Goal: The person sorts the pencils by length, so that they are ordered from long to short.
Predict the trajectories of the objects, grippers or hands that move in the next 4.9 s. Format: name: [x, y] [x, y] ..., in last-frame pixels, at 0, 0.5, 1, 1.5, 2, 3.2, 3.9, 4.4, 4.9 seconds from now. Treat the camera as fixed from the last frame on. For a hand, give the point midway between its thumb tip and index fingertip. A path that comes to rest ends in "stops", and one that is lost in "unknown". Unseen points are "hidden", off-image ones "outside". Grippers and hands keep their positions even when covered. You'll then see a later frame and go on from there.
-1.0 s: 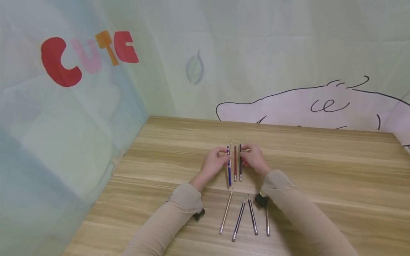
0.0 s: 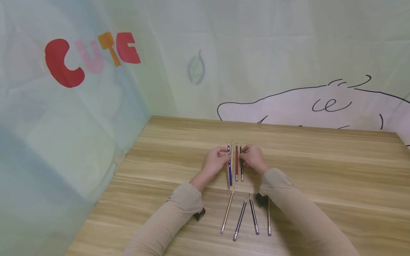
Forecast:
blue dotted pencil: [230, 165] [236, 164] [244, 164] [245, 165] [246, 166] [250, 167] stops
left hand: [222, 153] [228, 152] [237, 153] [237, 154] [237, 154] [231, 155] [226, 159] [227, 166] [225, 179]
right hand: [233, 153] [239, 156] [247, 156] [248, 157] [248, 156] [249, 158] [254, 161] [257, 169] [261, 177]

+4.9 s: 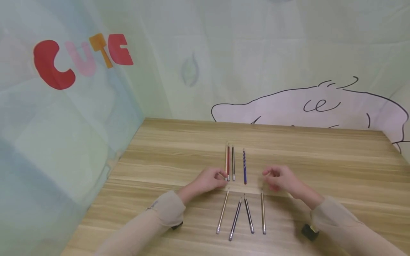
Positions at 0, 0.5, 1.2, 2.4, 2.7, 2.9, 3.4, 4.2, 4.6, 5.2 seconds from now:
gold pencil: [223, 211] [223, 211] [223, 211] [223, 211] [223, 211] [223, 211] [222, 211] [236, 193] [240, 185] [244, 179]
gold pencil: [263, 211] [263, 211] [263, 211] [264, 211] [268, 212] [268, 211] [267, 211] [264, 196] [260, 185] [255, 179]
left hand: [220, 180] [219, 187] [220, 197] [220, 198] [219, 199] [219, 199] [219, 198] [231, 180] [233, 171] [236, 166]
right hand: [255, 177] [257, 184] [255, 196] [251, 198] [253, 198] [253, 198] [253, 198] [252, 182] [249, 174] [245, 168]

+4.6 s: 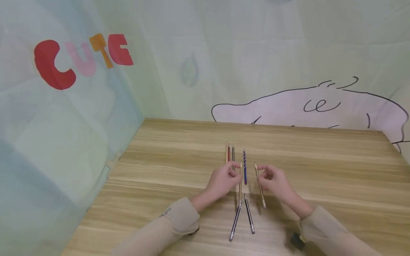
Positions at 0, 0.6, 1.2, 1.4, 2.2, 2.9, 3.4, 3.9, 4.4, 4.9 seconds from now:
gold pencil: [240, 185] [244, 179] [245, 177] [247, 175] [250, 168] [250, 168] [247, 167] stops
gold pencil: [260, 186] [255, 179] [254, 177] [255, 175] [258, 169] [256, 168] [255, 167] [254, 167] [251, 166] [250, 166]
left hand: [233, 171] [237, 166] [238, 163] [240, 161] [243, 158] [242, 158] [240, 156] [236, 154] stops
right hand: [249, 174] [245, 168] [245, 167] [246, 165] [249, 160] [247, 159] [246, 159] [244, 158] stops

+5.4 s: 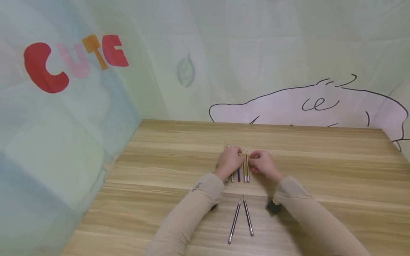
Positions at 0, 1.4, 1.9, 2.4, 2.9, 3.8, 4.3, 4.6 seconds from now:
left hand: [235, 154] [222, 153] [222, 156] [226, 166] [229, 174] [230, 188] [228, 197] [228, 200]
right hand: [241, 159] [251, 160] [249, 165] [245, 175] [242, 183] [240, 198] [239, 205] [238, 206]

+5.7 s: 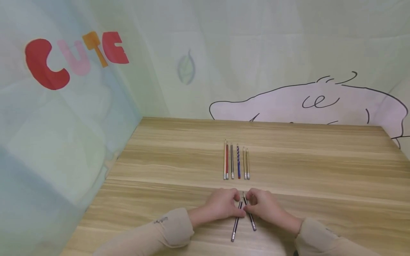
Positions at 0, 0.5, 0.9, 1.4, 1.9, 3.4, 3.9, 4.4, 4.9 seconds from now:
navy striped pencil: [237, 220] [234, 219] [232, 218] [232, 218] [233, 214] [244, 183] [245, 182] [248, 179] [252, 174]
short black pencil: [249, 212] [252, 211] [253, 211] [253, 211] [253, 208] [250, 185] [250, 184] [254, 181] [259, 174]
left hand: [234, 206] [231, 207] [231, 208] [230, 207] [230, 203] [236, 171] [237, 170] [240, 168] [245, 162]
right hand: [237, 202] [238, 203] [239, 204] [238, 204] [240, 200] [242, 179] [242, 177] [245, 174] [251, 167]

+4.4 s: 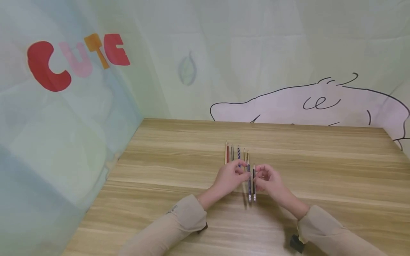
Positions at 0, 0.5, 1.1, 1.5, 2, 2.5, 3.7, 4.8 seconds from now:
navy striped pencil: [249, 181] [253, 176] [256, 168] [256, 166] [265, 169] [276, 172] [277, 171] [265, 163]
short black pencil: [254, 182] [260, 176] [263, 168] [262, 164] [263, 164] [272, 159] [287, 161] [277, 162]
left hand: [241, 169] [246, 163] [247, 157] [247, 156] [244, 156] [249, 157] [269, 174] [259, 164]
right hand: [246, 175] [252, 168] [255, 160] [254, 158] [255, 157] [264, 153] [279, 155] [269, 156]

